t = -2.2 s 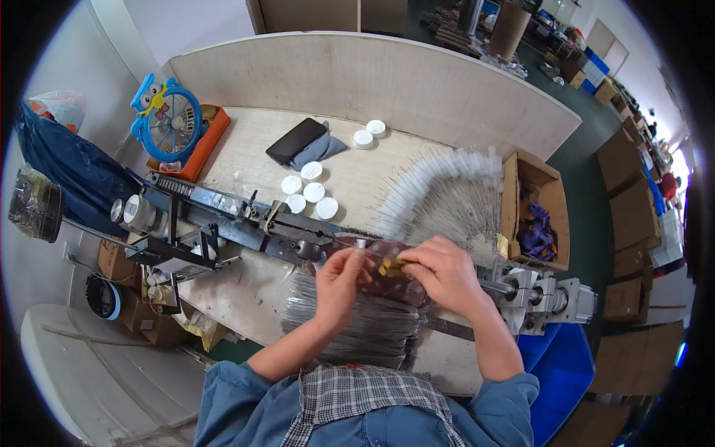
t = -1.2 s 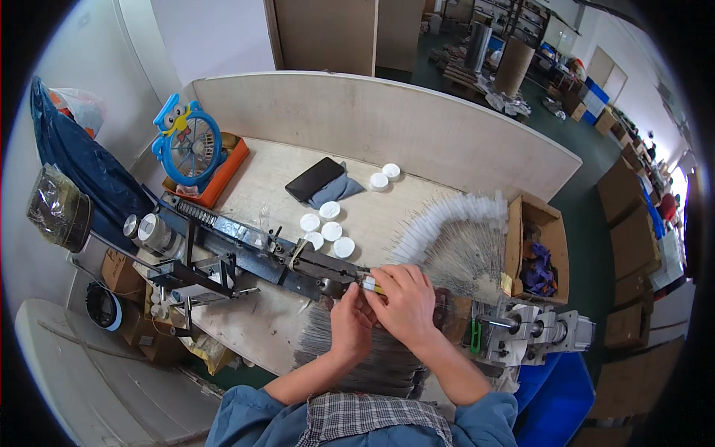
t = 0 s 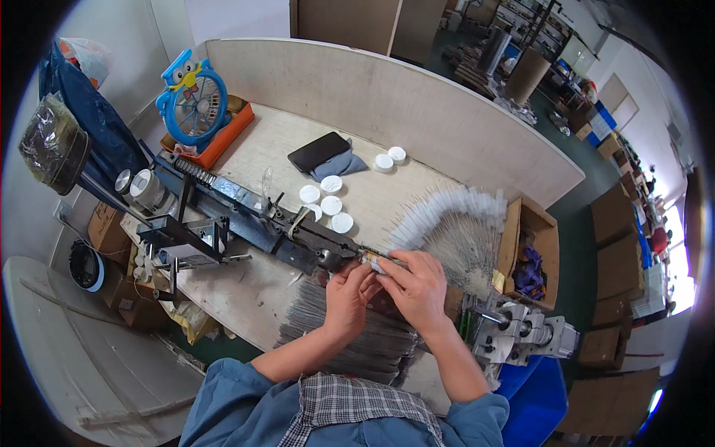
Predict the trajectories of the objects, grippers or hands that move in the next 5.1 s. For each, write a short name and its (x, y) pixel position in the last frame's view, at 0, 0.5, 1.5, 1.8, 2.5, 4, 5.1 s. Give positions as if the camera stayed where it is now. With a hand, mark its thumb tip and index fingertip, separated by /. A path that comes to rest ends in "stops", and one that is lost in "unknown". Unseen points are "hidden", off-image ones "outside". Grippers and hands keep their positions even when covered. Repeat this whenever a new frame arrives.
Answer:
small brass bristle clamp tool: (373, 257) (377, 257) (376, 256) (375, 254) (374, 253) (361, 272) (361, 272)
white-bristled wire brush: (372, 263) (376, 262) (376, 264) (376, 263) (378, 262) (368, 267) (383, 308)
left hand: (364, 266)/(369, 262) (368, 265)/(372, 260) (367, 268)/(369, 261) (371, 267)/(374, 259) (371, 268)/(371, 263) (140, 272)/(146, 274) (390, 320)/(399, 328)
right hand: (385, 279)/(385, 262) (387, 280)/(391, 265) (384, 278)/(386, 262) (387, 278)/(389, 264) (386, 279)/(389, 260) (413, 366)/(416, 361) (532, 319)/(532, 308)

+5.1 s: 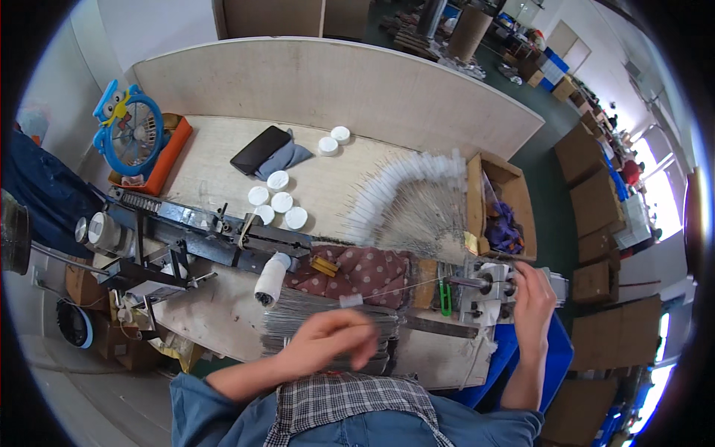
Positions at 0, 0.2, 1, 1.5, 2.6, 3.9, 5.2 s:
small brass bristle clamp tool: (324, 266) (324, 266) (324, 266) (324, 266) (331, 281) (335, 246) (330, 246)
white-wrapped lever handle: (271, 279) (271, 279) (271, 279) (308, 287) (288, 296) stops
white-bristled wire brush: (352, 299) (411, 236) hidden hidden hidden hidden hidden
left hand: (357, 315)/(370, 319) (431, 279)/(434, 264) (288, 294)/(294, 292) (314, 281)/(302, 299) (198, 286)/(204, 288) (323, 260)/(331, 264) (326, 258)/(330, 256)
right hand: (512, 279)/(509, 268) (471, 258)/(469, 246) (330, 258)/(333, 253) (320, 255)/(323, 251) (339, 286)/(334, 275) (341, 252)/(342, 246) (350, 269)/(345, 254)

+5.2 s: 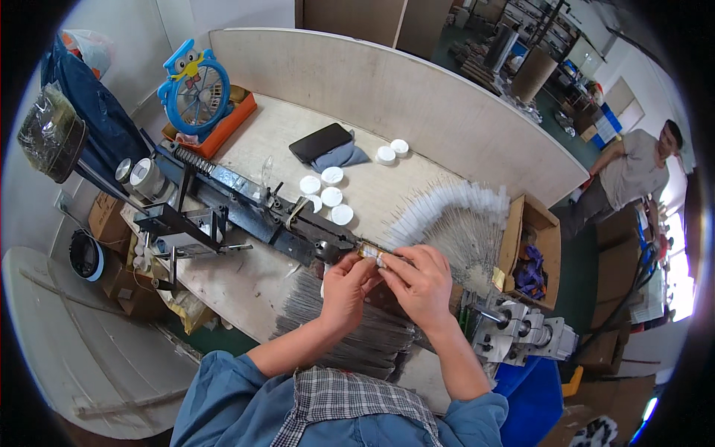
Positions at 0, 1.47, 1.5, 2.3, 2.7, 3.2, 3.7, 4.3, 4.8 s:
small brass bristle clamp tool: (374, 247) (373, 249) (373, 249) (372, 248) (374, 248) (372, 246) (374, 247) (372, 260) (371, 271)
white-bristled wire brush: (372, 255) (373, 255) (373, 255) (371, 254) (372, 256) (370, 255) (372, 255) (371, 261) (390, 258)
left hand: (367, 257)/(371, 257) (370, 262)/(372, 257) (370, 262)/(373, 257) (365, 260)/(368, 258) (364, 258)/(369, 254) (357, 255)/(369, 254) (367, 259)/(368, 254) (327, 250)/(369, 255) (318, 269)/(329, 266)
right hand: (387, 273)/(388, 257) (387, 275)/(387, 257) (387, 275)/(388, 257) (383, 271)/(382, 254) (382, 272)/(384, 256) (377, 268)/(377, 252) (382, 270)/(385, 253) (400, 285)/(403, 278) (419, 312)/(421, 303)

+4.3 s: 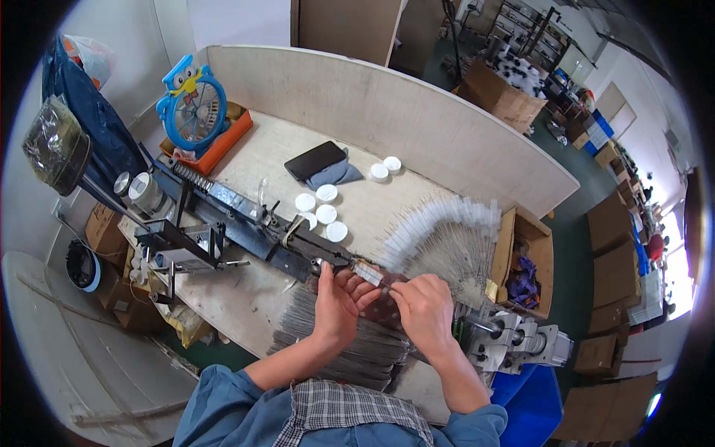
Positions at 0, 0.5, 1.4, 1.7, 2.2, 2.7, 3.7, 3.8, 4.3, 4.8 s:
white-bristled wire brush: (368, 273) (386, 270) (386, 270) (392, 266) (403, 260) (464, 244) (418, 218) (429, 215) hidden hidden
left hand: (324, 262)/(365, 267) (316, 281)/(326, 279) (293, 289)/(295, 281) (345, 275)/(358, 287) (430, 337)/(433, 330) (459, 305)/(468, 287) (445, 297)/(444, 296) (456, 289)/(454, 295) (440, 276)/(441, 287) (436, 294)/(439, 299)
right hand: (396, 296)/(398, 289) (414, 322)/(416, 313) (430, 340)/(431, 336) (434, 348)/(432, 337) (535, 310)/(535, 298) (511, 299)/(510, 295) (446, 250)/(448, 249) (458, 242)/(462, 240) (465, 310)/(457, 285) (453, 319)/(449, 310)

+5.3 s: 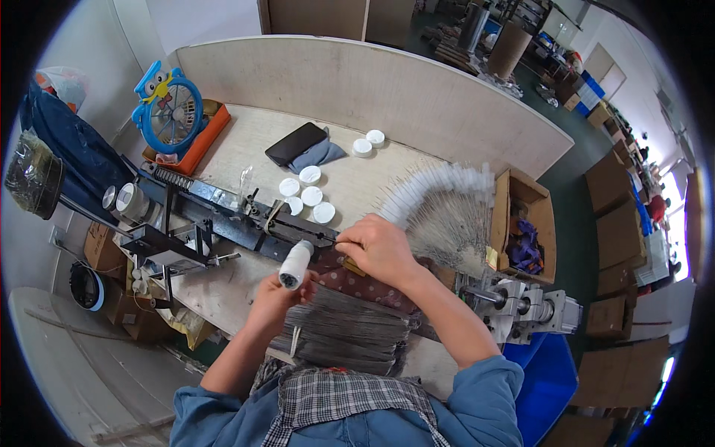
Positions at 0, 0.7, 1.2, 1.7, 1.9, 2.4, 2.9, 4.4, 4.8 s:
small brass bristle clamp tool: (353, 266) (353, 266) (355, 273) (357, 280) (361, 285) (399, 259) (384, 259) (359, 244) (352, 241)
white-wrapped lever handle: (295, 265) (328, 281) (317, 277) (317, 277) (317, 277) (317, 277) hidden hidden hidden
white-bristled wire brush: hidden hidden hidden hidden hidden (370, 257) (349, 245) (348, 247) (354, 248)
left hand: (304, 272)/(313, 276) (339, 270)/(335, 272) (293, 271)/(288, 268) (218, 261)/(226, 267) (221, 262)/(226, 265) (362, 269)/(368, 271) (350, 254)/(356, 255) (345, 254)/(349, 251) (348, 254)/(351, 250)
right hand: (341, 250)/(344, 245) (351, 251)/(353, 243) (357, 280)/(358, 271) (359, 286)/(367, 277) (365, 291)/(371, 281) (408, 266)/(408, 253) (400, 267)/(398, 256) (364, 265)/(360, 250) (364, 264)/(365, 244)

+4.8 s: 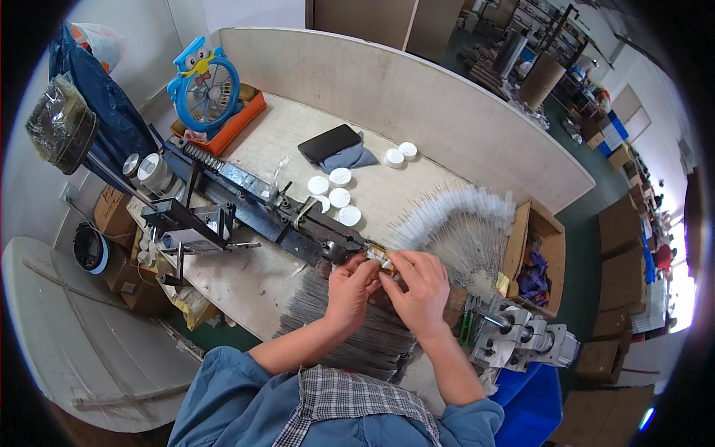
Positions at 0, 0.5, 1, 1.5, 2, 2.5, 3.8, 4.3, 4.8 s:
small brass bristle clamp tool: (379, 250) (381, 252) (381, 250) (380, 250) (379, 249) (384, 251) (373, 273) stops
white-bristled wire brush: (379, 257) (382, 259) (377, 257) (380, 258) (380, 256) (379, 259) (394, 261) stops
left hand: (373, 262)/(376, 259) (376, 264)/(377, 261) (365, 259)/(372, 259) (370, 259)/(370, 265) (377, 265)/(379, 257) (379, 266)/(378, 257) (349, 272)/(358, 268) (149, 258)/(156, 262) (329, 278)/(330, 270)
right hand: (388, 274)/(393, 255) (393, 277)/(397, 263) (384, 272)/(385, 255) (386, 275)/(391, 259) (391, 275)/(395, 261) (392, 275)/(395, 263) (427, 305)/(431, 296) (434, 341)/(433, 334) (442, 345)/(438, 336)

